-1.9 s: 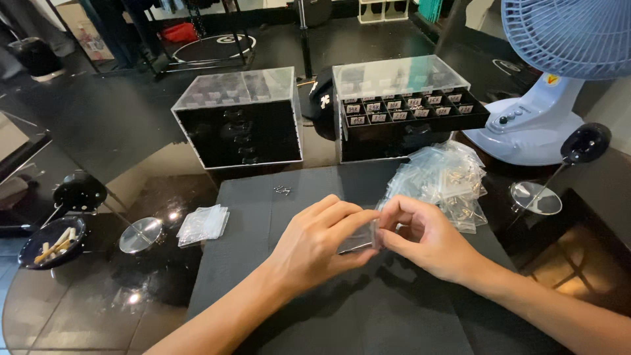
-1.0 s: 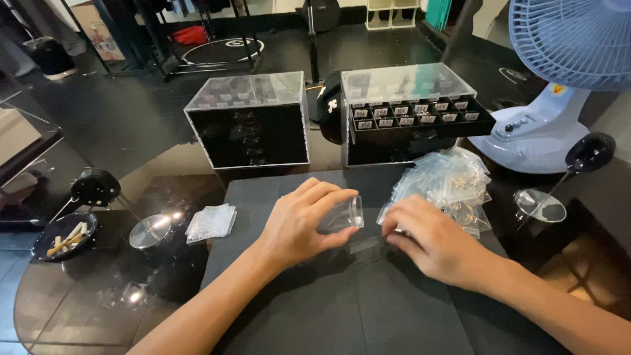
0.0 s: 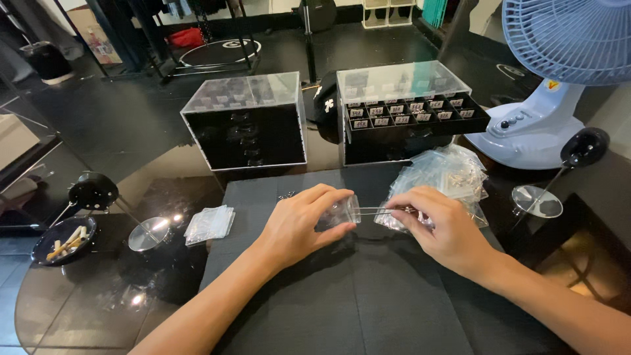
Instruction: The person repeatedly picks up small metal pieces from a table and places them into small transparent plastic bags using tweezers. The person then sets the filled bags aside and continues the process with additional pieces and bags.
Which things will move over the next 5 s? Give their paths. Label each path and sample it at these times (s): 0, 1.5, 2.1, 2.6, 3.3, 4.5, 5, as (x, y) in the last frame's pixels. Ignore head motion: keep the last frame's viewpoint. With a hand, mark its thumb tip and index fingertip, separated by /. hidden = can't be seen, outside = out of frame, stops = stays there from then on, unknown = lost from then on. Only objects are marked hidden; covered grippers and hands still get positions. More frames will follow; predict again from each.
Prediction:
metal tweezers: (378, 210) (379, 217) (302, 185) (296, 187) (368, 258) stops
small clear zip bag: (341, 212) (341, 219) (243, 153) (232, 153) (201, 218) (215, 221) (215, 221)
left hand: (351, 226)/(350, 195) (352, 234)/(354, 196) (274, 160)/(260, 127) (264, 161)/(252, 127) (207, 228)/(213, 208) (336, 234)/(331, 237) (335, 236)/(332, 237)
right hand: (394, 212)/(387, 210) (395, 217)/(392, 212) (318, 185)/(320, 180) (313, 188)/(314, 181) (379, 226)/(383, 229) (445, 184)/(451, 165) (448, 176)/(449, 176)

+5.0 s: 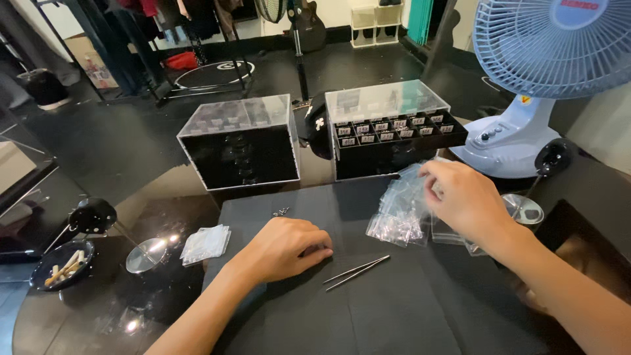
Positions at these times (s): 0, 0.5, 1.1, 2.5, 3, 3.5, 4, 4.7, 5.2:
metal tweezers: (357, 271) (357, 271) (357, 271) (357, 271) (357, 271) (354, 271) (365, 218) (352, 245) (357, 225)
small clear zip bag: (424, 187) (358, 225) (351, 228) (351, 249) (347, 246) (320, 223) (316, 223) (337, 241) (332, 234)
left hand: (325, 251)/(322, 252) (351, 232)/(354, 235) (330, 230)/(348, 226) (354, 245)/(356, 247) (355, 257)/(361, 225) (333, 232)/(333, 207) (328, 230)/(327, 206) (347, 252)/(348, 228) (343, 244)/(343, 214)
right hand: (429, 189)/(430, 189) (381, 215)/(379, 210) (371, 226)/(366, 211) (354, 244)/(355, 242) (357, 237)/(356, 232) (359, 272)/(362, 262) (377, 223)/(372, 220) (359, 243)/(355, 245) (369, 225)/(366, 225)

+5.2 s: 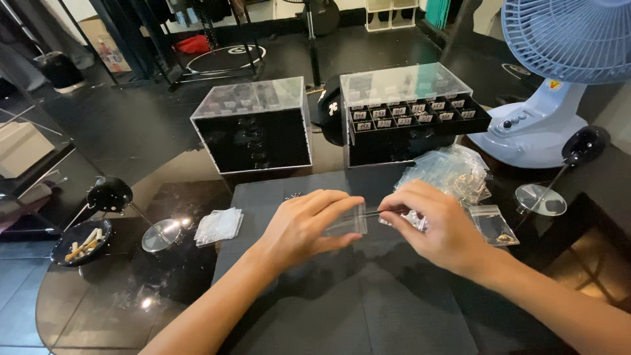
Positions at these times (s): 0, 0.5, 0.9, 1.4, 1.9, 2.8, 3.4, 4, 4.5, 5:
metal tweezers: (373, 213) (379, 203) (385, 195) (327, 210) (317, 192) (381, 249) stops
small clear zip bag: (347, 221) (339, 213) (333, 204) (255, 172) (231, 210) (225, 224) stops
left hand: (357, 232)/(358, 202) (349, 225)/(350, 193) (344, 216)/(345, 185) (270, 181)/(268, 157) (244, 221)/(244, 205) (338, 225)/(334, 223) (339, 233)/(336, 235) stops
right hand: (384, 214)/(382, 213) (390, 204)/(389, 202) (399, 195)/(398, 196) (342, 207)/(342, 206) (330, 192)/(330, 192) (438, 196)/(446, 201) (423, 206)/(425, 195) (442, 184)/(441, 175) (450, 187)/(444, 179) (471, 168)/(451, 158)

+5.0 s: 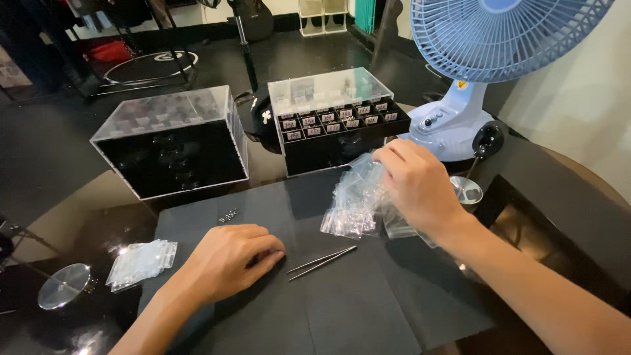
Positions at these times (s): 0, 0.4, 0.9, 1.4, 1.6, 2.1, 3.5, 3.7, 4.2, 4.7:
metal tweezers: (322, 261) (322, 261) (322, 261) (322, 261) (322, 261) (322, 261) (320, 222) (315, 226) (303, 239) (276, 224)
small clear zip bag: (376, 170) (332, 226) (299, 257) (298, 275) (306, 274) (296, 257) (271, 232) (278, 234) (286, 239) (284, 241)
left hand: (277, 253)/(276, 256) (310, 264)/(308, 221) (310, 258)/(309, 232) (284, 241)/(304, 255) (298, 251)/(303, 260) (318, 269)/(302, 248) (286, 243)/(283, 208) (290, 247)/(291, 209) (294, 252)/(301, 218) (295, 253)/(299, 216)
right hand: (398, 169)/(379, 161) (334, 214)/(324, 195) (310, 239)/(301, 241) (310, 257)/(310, 264) (315, 261)/(315, 269) (306, 248)/(310, 248) (339, 224)/(332, 223) (332, 225)/(327, 221) (321, 230)/(320, 236) (323, 223)/(322, 223)

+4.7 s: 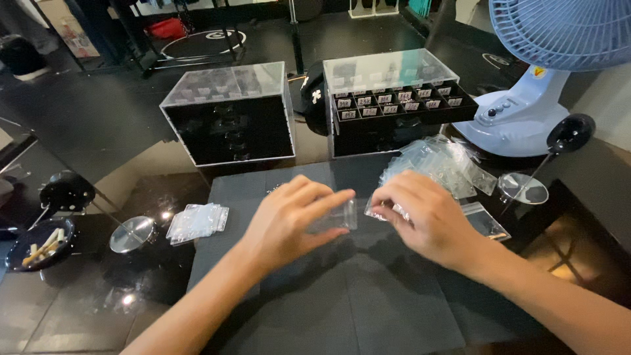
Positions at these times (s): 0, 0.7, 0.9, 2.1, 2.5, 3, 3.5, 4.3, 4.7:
metal tweezers: (322, 199) (292, 183) (290, 178) (381, 245) (381, 245) (381, 245) (381, 245) hidden hidden
small clear zip bag: (336, 216) (222, 160) (223, 159) (201, 220) stops
small clear zip bag: hidden hidden hidden hidden hidden (394, 185) (362, 223) (356, 253) (364, 257)
left hand: (343, 230)/(352, 194) (243, 169)/(237, 140) (244, 170)/(236, 141) (234, 192)/(233, 176) (331, 227)/(325, 226) (342, 222)/(342, 211) (351, 216)/(354, 218) (356, 228)/(364, 241) (358, 237)/(364, 245)
right hand: (375, 204)/(373, 204) (317, 179)/(320, 175) (313, 177)/(316, 175) (415, 191)/(421, 191) (404, 189)/(397, 166) (394, 190)/(398, 182) (374, 216)/(369, 213) (365, 245)/(372, 249) (361, 236)/(376, 241)

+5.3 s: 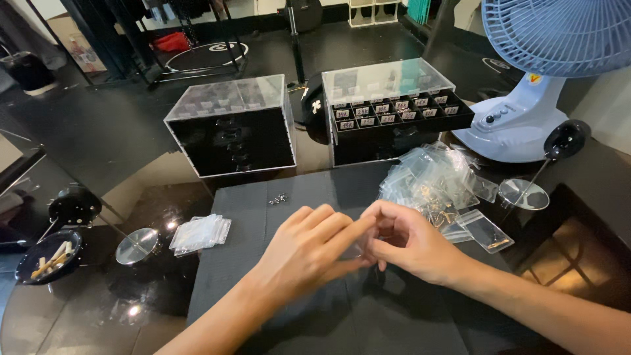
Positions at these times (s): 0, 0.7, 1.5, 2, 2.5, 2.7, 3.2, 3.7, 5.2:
metal tweezers: hidden hidden (368, 257) (369, 222) (353, 242) (359, 237) (361, 202) (298, 194) (376, 260)
small clear zip bag: (360, 248) (363, 246) (328, 229) (327, 230) (339, 237) (341, 238) (277, 189) (256, 176) hidden
left hand: (372, 259)/(372, 217) (372, 252)/(374, 228) (338, 236)/(338, 213) (339, 238)/(338, 209) (349, 246)/(350, 221) (348, 246)/(350, 221) (289, 199)/(283, 166) (270, 183)/(259, 161) (284, 208)/(279, 189)
right hand: (361, 241)/(362, 239) (361, 248)/(380, 242) (376, 252)/(377, 250) (376, 226)/(373, 221) (364, 242)/(356, 239) (365, 240)/(355, 237) (366, 207)/(366, 204) (304, 197)/(305, 193) (419, 190)/(413, 177)

